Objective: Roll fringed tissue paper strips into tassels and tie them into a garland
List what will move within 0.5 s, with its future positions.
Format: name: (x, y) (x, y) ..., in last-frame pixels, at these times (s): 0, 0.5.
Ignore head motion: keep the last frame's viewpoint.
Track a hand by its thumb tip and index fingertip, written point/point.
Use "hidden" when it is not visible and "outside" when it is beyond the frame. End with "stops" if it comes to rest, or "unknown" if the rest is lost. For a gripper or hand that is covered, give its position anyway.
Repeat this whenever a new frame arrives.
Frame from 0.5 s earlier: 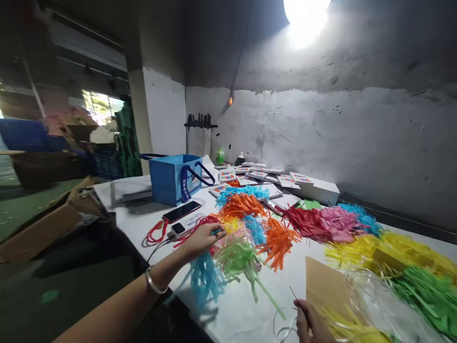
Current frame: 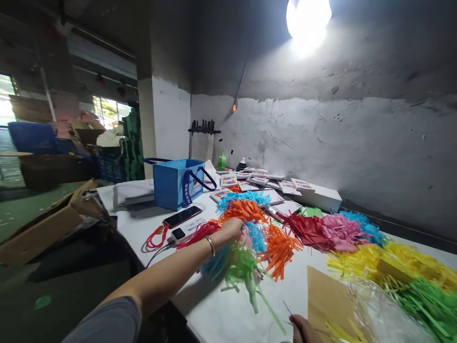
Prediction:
light blue tissue tassel: (216, 261) (234, 272)
pink tissue tassel: (244, 236) (255, 253)
left hand: (250, 226)/(249, 221) (256, 240)/(258, 241)

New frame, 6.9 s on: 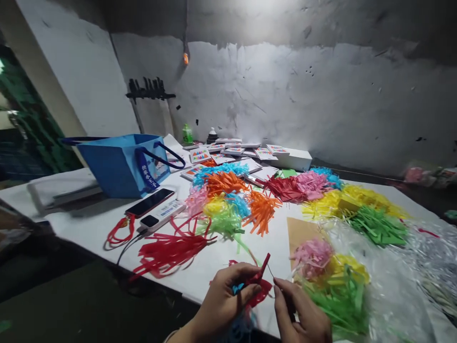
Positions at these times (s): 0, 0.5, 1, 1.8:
light blue tissue tassel: (239, 325) (249, 327) (253, 328) (248, 332)
red tissue tassel: (253, 287) (251, 281) (247, 276) (260, 296)
needle with white ribbon: hidden (281, 277) (280, 286) (273, 298)
left hand: (262, 286)/(261, 276) (267, 289)/(270, 278) (262, 291)/(276, 280) (268, 282)/(268, 291)

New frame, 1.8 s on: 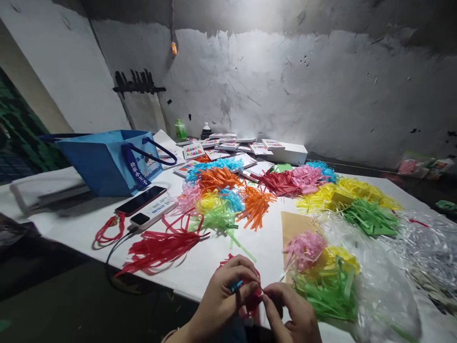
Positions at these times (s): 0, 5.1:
light blue tissue tassel: (234, 329) (288, 245)
red tissue tassel: (248, 292) (315, 247)
orange tissue tassel: (255, 205) (264, 277)
left hand: (255, 278)/(256, 287) (271, 235)/(272, 240)

